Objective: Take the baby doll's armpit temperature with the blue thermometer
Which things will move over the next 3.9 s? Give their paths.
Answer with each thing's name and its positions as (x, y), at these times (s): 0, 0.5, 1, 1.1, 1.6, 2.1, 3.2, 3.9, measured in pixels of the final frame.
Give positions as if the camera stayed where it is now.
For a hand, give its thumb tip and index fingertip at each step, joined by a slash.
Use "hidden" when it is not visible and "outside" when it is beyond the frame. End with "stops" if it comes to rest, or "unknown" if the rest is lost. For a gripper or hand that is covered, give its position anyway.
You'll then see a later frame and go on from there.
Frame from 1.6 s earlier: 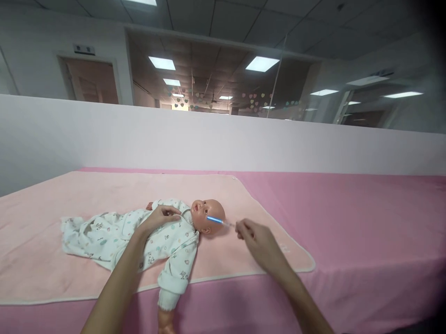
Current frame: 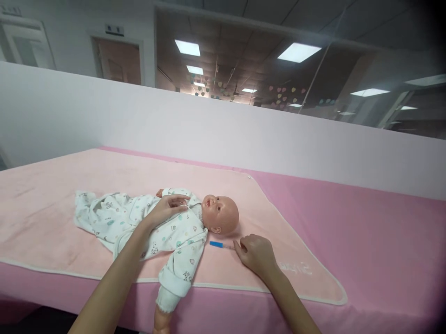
left hand: (188, 207)/(190, 198) (181, 206)/(188, 197) (185, 206)/(188, 197) (185, 206)/(188, 197) (185, 206)/(188, 197) (186, 205)/(189, 197) (170, 217)/(172, 216) (171, 215)/(172, 212)
right hand: (237, 239)/(244, 249) (177, 216)/(169, 208) (187, 211)/(180, 203) (188, 210)/(181, 202) (187, 210)/(180, 201) (189, 208)/(179, 200) (189, 213)/(180, 208) (173, 214)/(171, 213)

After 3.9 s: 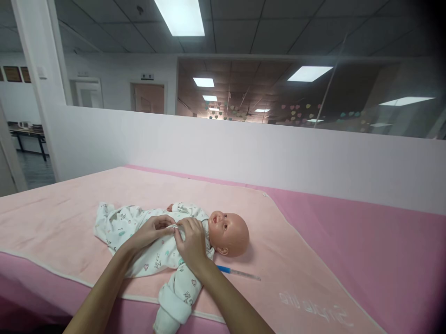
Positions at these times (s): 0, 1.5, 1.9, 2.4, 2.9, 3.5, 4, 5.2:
white patterned baby onesie: (162, 246) (157, 243) (157, 242) (158, 240) stops
left hand: (175, 229)/(177, 226) (153, 231)/(157, 234) (153, 227)/(157, 230) (154, 226)/(158, 229) (155, 222)/(159, 218) (157, 224)/(157, 226) (159, 222)/(156, 221) (156, 223)/(151, 225)
right hand: (178, 228)/(176, 227) (155, 241)/(152, 240) (158, 233)/(155, 233) (158, 227)/(155, 231) (160, 227)/(157, 231) (159, 230)/(159, 229) (161, 227)/(161, 224) (157, 228)/(158, 221)

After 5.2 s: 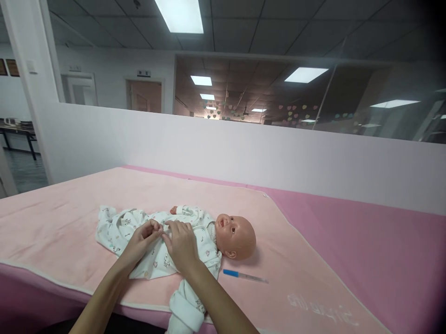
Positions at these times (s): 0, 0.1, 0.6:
left hand: (164, 230)/(158, 231) (164, 230)/(158, 232) (186, 222)/(184, 223)
right hand: (164, 234)/(165, 227) (164, 234)/(165, 230) (263, 271)/(259, 264)

